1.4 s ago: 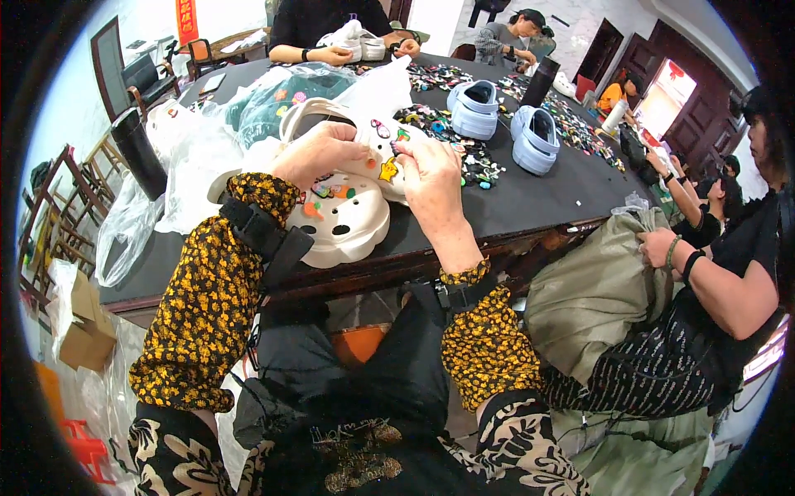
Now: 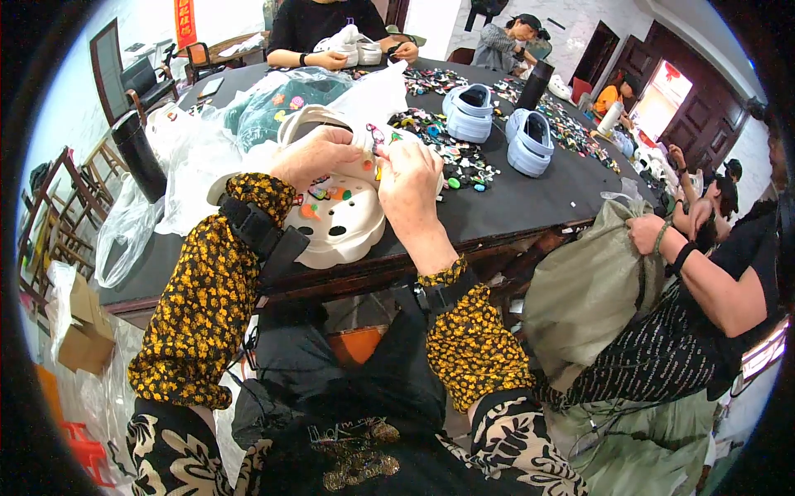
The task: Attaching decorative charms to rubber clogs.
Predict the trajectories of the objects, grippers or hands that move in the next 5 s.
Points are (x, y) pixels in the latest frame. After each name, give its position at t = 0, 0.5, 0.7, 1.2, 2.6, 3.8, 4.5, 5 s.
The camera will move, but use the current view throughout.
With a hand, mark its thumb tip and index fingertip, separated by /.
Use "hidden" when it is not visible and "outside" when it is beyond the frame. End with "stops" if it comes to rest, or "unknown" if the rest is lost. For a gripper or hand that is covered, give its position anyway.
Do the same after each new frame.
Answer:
white clog with Pikachu and rainbow hat charms: (365, 148) (367, 143) (361, 144) (363, 150) (369, 164) (367, 170) (361, 174) (361, 175)
left hand: (359, 152)/(360, 162) (360, 154)/(354, 164) (355, 156)/(353, 165) (358, 156)/(352, 163) (347, 155)/(338, 166) (358, 169)/(344, 177) (351, 180)/(357, 177) (367, 164)/(362, 170)
right hand: (383, 162)/(381, 153) (388, 177)/(379, 155) (383, 176)/(375, 152) (384, 168)/(376, 158) (452, 145)/(449, 143) (407, 134)/(398, 124) (389, 172)/(389, 162) (391, 176)/(389, 166)

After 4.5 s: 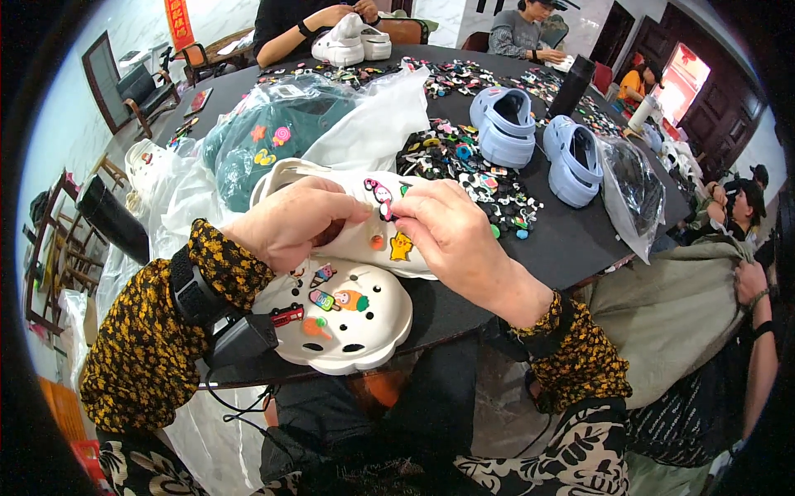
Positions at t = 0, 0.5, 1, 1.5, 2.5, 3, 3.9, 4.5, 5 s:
small pink and white charm with black edge: (386, 211) (386, 220) (386, 224) (385, 215) (379, 220) (381, 226) (374, 205) hidden hidden
left hand: (355, 231)/(362, 224) (373, 213)/(367, 221) (372, 218)/(367, 223) (371, 218)/(369, 225) (364, 232)/(364, 234) (369, 242)/(354, 245) (365, 221)/(365, 224) (356, 219)/(358, 224) (351, 224)/(360, 218)
right hand: (403, 225)/(402, 211) (405, 230)/(402, 218) (404, 227)/(402, 216) (401, 226)/(403, 215) (402, 258)/(396, 220) (407, 262)/(394, 229) (393, 218)/(393, 206) (506, 170)/(503, 175) (465, 180)/(463, 177)

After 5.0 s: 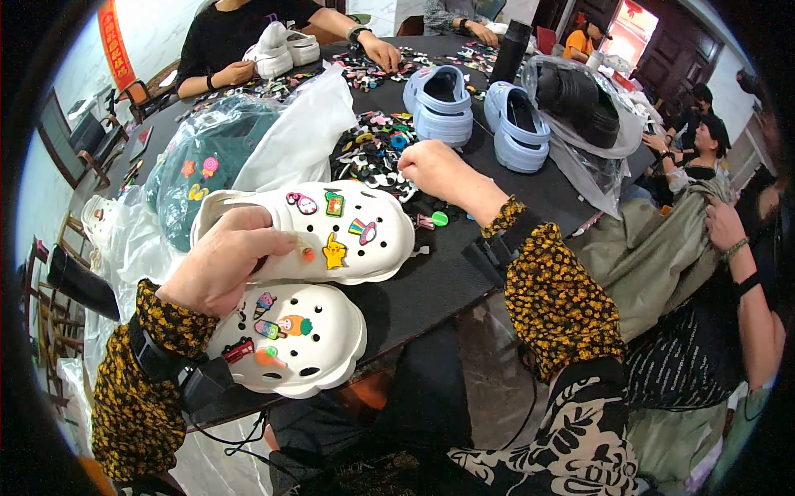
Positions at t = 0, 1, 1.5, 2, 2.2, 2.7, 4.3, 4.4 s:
right hand: (404, 170)/(403, 167) (416, 157)/(404, 147) (422, 155)/(409, 143) (444, 151)/(434, 145) (456, 159)/(448, 155) (442, 166)/(425, 161) (445, 167)/(435, 164) (451, 166)/(443, 165)

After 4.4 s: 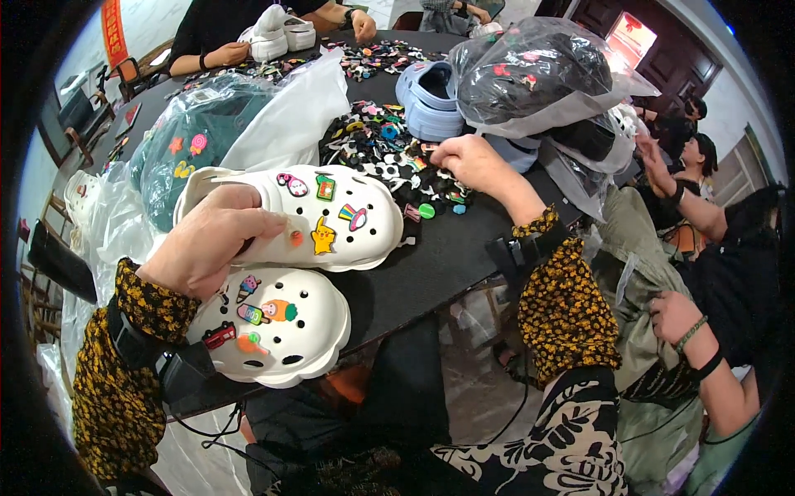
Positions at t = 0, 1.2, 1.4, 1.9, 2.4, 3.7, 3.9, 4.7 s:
left hand: (271, 229)/(283, 218) (282, 222)/(291, 218) (276, 224)/(287, 216) (274, 226)/(285, 217) (284, 221)/(276, 227) (283, 230)/(279, 240) (285, 235)/(281, 237) (291, 220)/(287, 230)
right hand: (441, 159)/(433, 158) (448, 156)/(438, 161) (445, 157)/(438, 163) (440, 167)/(435, 165) (426, 190)/(429, 184) (318, 211)/(312, 198) (326, 211)/(314, 194) (328, 214)/(315, 204)

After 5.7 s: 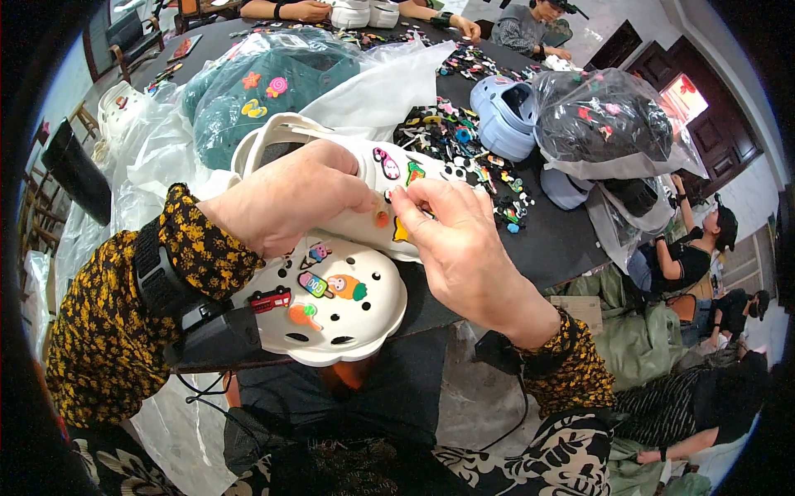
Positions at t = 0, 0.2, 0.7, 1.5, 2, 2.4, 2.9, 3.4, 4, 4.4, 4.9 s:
tiny white and pink charm with black stud: (388, 196) (388, 195) (385, 195) (426, 201) (418, 198) (419, 201) (414, 204) (409, 206) hidden hidden hidden
left hand: (357, 213)/(345, 218) (368, 212)/(349, 219) (366, 214)/(353, 216) (370, 202)/(380, 203) (372, 206)/(383, 204) (381, 199)/(374, 212) (367, 209)/(375, 205) (375, 213)/(375, 215) (359, 197)/(368, 197) (360, 195)/(366, 198) (341, 191)/(358, 183)
right hand: (423, 238)/(402, 198) (423, 243)/(398, 202) (418, 235)/(388, 202) (436, 214)/(435, 196) (433, 227)/(427, 203) (428, 218)/(434, 206) (432, 242)/(425, 207) (424, 247)/(420, 221) (434, 219)/(433, 206) (419, 232)/(425, 214) (398, 241)/(400, 219)

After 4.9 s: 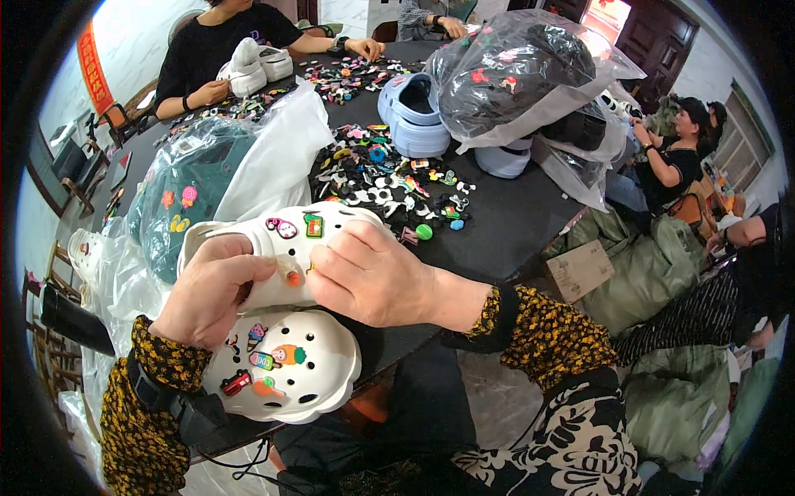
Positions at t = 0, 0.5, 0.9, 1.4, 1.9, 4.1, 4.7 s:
green and pink charm: hidden hidden hidden hidden hidden (343, 232) (326, 247)
left hand: (264, 269)/(281, 253) (274, 261)/(286, 260) (279, 262)/(279, 271) (281, 263)/(286, 270) (279, 266)/(291, 264) (283, 262)/(289, 270) (282, 265)/(297, 259)
right hand: (329, 294)/(318, 275) (407, 168)/(402, 162) (380, 161)/(367, 153) (412, 170)/(393, 183) (368, 172)/(359, 167) (361, 231)/(354, 221) (350, 256)/(339, 247)

